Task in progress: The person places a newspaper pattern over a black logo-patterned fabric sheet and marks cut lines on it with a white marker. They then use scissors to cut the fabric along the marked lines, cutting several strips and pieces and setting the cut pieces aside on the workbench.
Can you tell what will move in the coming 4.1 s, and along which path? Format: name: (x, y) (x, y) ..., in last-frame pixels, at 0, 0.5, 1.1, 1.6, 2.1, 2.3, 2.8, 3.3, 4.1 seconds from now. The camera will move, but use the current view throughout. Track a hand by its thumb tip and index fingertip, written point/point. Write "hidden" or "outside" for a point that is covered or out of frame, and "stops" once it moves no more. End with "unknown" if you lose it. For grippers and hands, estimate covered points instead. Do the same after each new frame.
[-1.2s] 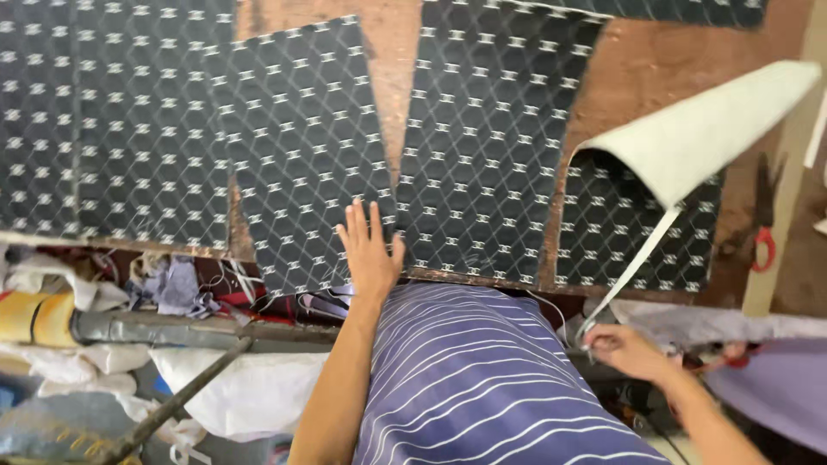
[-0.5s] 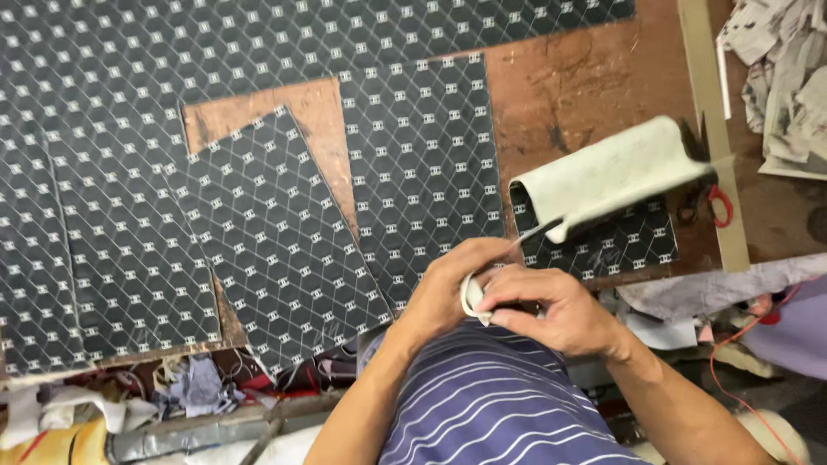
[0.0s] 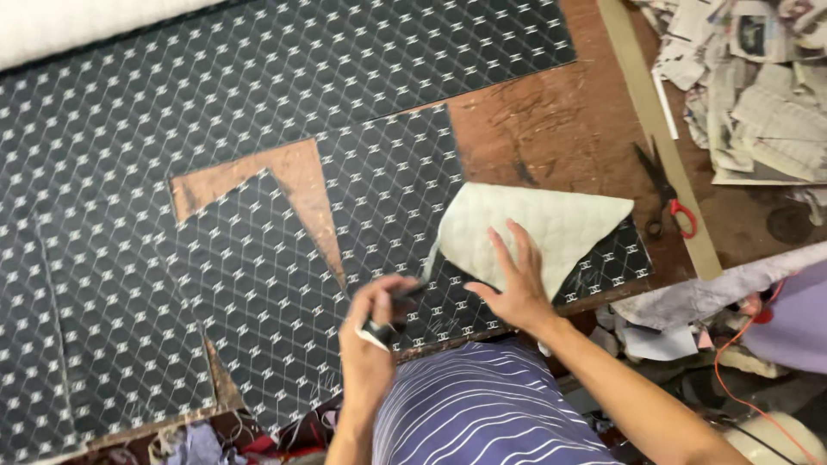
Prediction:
black logo fabric panel with white backing: (543, 252) (550, 257) (560, 242) (539, 177) (528, 196) (534, 171) (422, 222) (435, 214) (285, 280)
black logo fabric panel: (390, 220) (390, 220) (390, 220) (390, 220) (390, 220) (390, 220) (390, 220) (337, 200) hidden
thin black and white fabric scrap strip: (390, 314) (427, 317) (201, 423) hidden hidden hidden hidden hidden hidden
left hand: (384, 293)/(402, 280) (418, 316)/(436, 297) (200, 419)/(185, 409) (303, 427)/(270, 438) (331, 303)/(278, 299) (332, 299)/(283, 292) (345, 265)/(340, 255) (403, 262)/(361, 243) (256, 361)/(224, 361)
right hand: (471, 286)/(490, 232) (483, 267)/(471, 246) (522, 244)/(501, 240) (495, 190)/(498, 160) (485, 257)/(502, 211) (516, 229)/(516, 199) (403, 275)/(400, 238) (484, 239)/(498, 231) (349, 292)/(359, 273)

